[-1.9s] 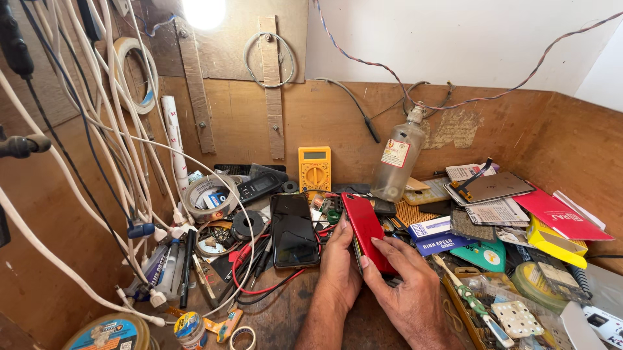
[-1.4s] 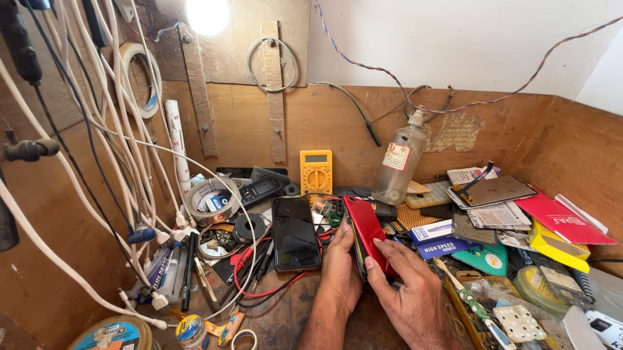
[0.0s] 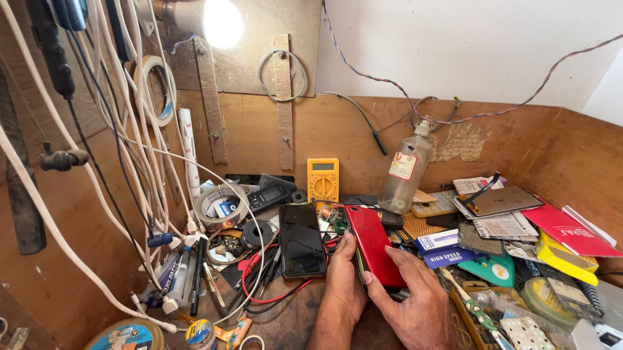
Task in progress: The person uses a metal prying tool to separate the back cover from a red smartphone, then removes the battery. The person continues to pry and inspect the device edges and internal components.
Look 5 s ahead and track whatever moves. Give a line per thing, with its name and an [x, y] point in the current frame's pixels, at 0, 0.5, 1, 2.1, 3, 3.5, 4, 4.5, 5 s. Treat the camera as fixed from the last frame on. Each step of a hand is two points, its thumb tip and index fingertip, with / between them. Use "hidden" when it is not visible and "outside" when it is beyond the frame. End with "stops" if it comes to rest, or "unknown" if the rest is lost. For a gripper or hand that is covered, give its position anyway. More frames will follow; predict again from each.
red phone back cover: [374, 245] [375, 246] [379, 244] [393, 226] [439, 239] stops
smartphone body with yellow-edged battery: [361, 255] [361, 256] [362, 256] [368, 251] [362, 250] [346, 264] [339, 261] [341, 258] [350, 265]
left hand: [346, 233]/[364, 223] [346, 233]/[366, 223] [347, 233]/[365, 221] [340, 235]/[372, 228] [363, 240]/[363, 225] [328, 243]/[347, 238] [320, 240]/[340, 241] [321, 239]/[341, 237] [327, 241]/[350, 242]
right hand: [369, 278]/[390, 248] [374, 273]/[399, 243] [378, 274]/[401, 247] [416, 253]/[422, 240] [414, 266]/[446, 248] [410, 267]/[415, 252] [383, 296]/[391, 275] [420, 263]/[418, 261] [431, 267]/[438, 269]

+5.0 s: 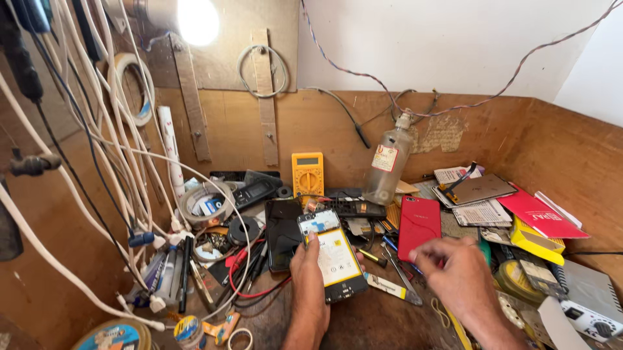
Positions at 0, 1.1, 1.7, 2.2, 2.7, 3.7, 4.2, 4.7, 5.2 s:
red phone back cover: [420, 227] [420, 227] [420, 227] [420, 227] [420, 227] [415, 224] [446, 204] [427, 218] [425, 219]
right hand: [412, 255]/[419, 257] [383, 268]/[390, 259] [417, 280]/[419, 275] [411, 275]/[411, 268] [410, 280]/[415, 277] [418, 264]/[426, 240] [469, 222]/[477, 222] [450, 234]/[446, 237] [453, 234]/[450, 227]

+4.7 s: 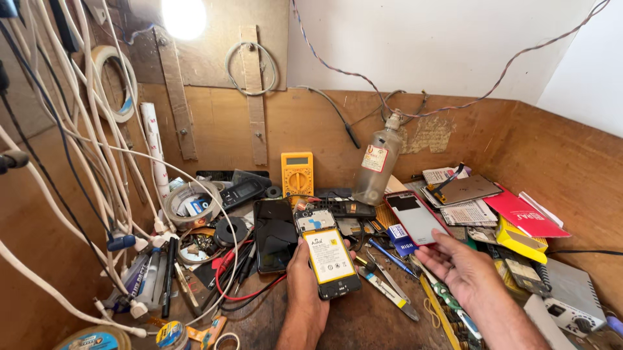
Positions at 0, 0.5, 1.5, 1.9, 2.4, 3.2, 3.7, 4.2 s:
smartphone body with yellow-edged battery: [326, 253] [330, 252] [315, 249] [311, 248] [315, 248] [326, 245] stops
yellow-green precision screwdriver: [361, 261] [361, 261] [356, 259] [374, 256] [399, 266] [382, 234] [379, 245] [374, 248]
left hand: [300, 240]/[329, 230] [303, 238]/[333, 232] [294, 237]/[314, 227] [289, 235]/[312, 226] [289, 235]/[316, 225] [338, 254]/[326, 227] [331, 251]/[323, 235] [333, 251]/[324, 227]
right hand: [438, 234]/[434, 237] [441, 234]/[438, 228] [367, 275]/[369, 259] [386, 257]/[390, 256] [408, 259]/[415, 256] [382, 233]/[392, 221] [375, 247]/[400, 216] [369, 254]/[391, 221]

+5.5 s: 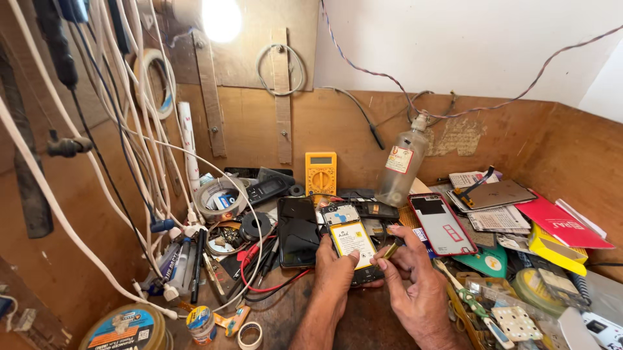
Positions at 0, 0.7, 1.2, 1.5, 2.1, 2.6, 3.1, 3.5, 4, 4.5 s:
yellow-green precision screwdriver: [388, 252] [391, 250] [391, 250] [390, 248] [392, 251] [393, 245] [396, 244] [408, 243] [407, 246] [421, 244]
left hand: [357, 251]/[347, 231] [358, 252]/[352, 233] [360, 250]/[352, 229] [359, 253]/[352, 229] [356, 246]/[355, 231] [364, 262]/[349, 228] stops
right hand: [382, 262]/[395, 226] [380, 262]/[399, 224] [385, 260]/[400, 226] [386, 255]/[400, 223] [387, 250]/[400, 221] [387, 252]/[404, 220] [392, 251]/[410, 213] [407, 248]/[429, 213] [406, 254]/[428, 221] [408, 249]/[411, 247]

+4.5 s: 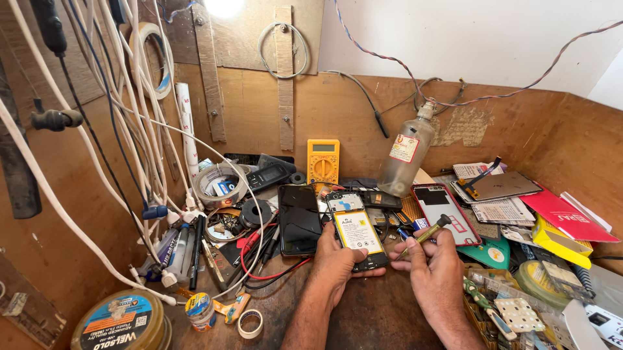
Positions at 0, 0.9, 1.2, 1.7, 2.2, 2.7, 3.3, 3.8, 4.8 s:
yellow-green precision screwdriver: [426, 234] [412, 234] [391, 238] [385, 240] [373, 241] [373, 241] [376, 237] [380, 236] [382, 235]
left hand: [365, 252]/[349, 218] [358, 246]/[348, 215] [359, 246]/[349, 215] [363, 246]/[350, 216] [369, 239]/[350, 219] [361, 248]/[350, 218] stops
right hand: [413, 239]/[417, 237] [395, 243]/[419, 214] [378, 247]/[404, 210] [372, 250]/[396, 213] [367, 255]/[382, 216] [361, 251]/[377, 213] [365, 247]/[379, 210] [379, 247]/[388, 215] [371, 245]/[391, 206]

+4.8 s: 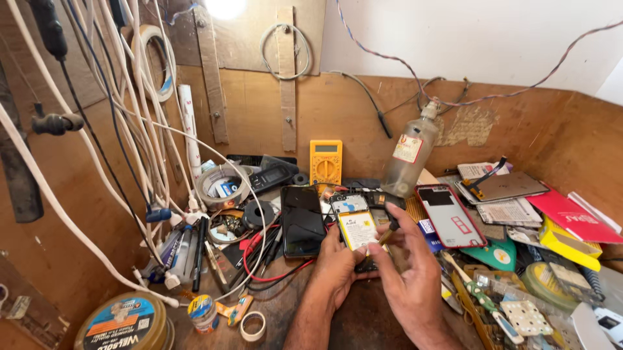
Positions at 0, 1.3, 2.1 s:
yellow-green precision screwdriver: [384, 237] [417, 238] [438, 237]
left hand: [364, 250]/[355, 218] [361, 245]/[353, 217] [356, 240]/[349, 213]
right hand: [373, 248]/[392, 209] [404, 245]/[408, 236] [424, 235]/[426, 235]

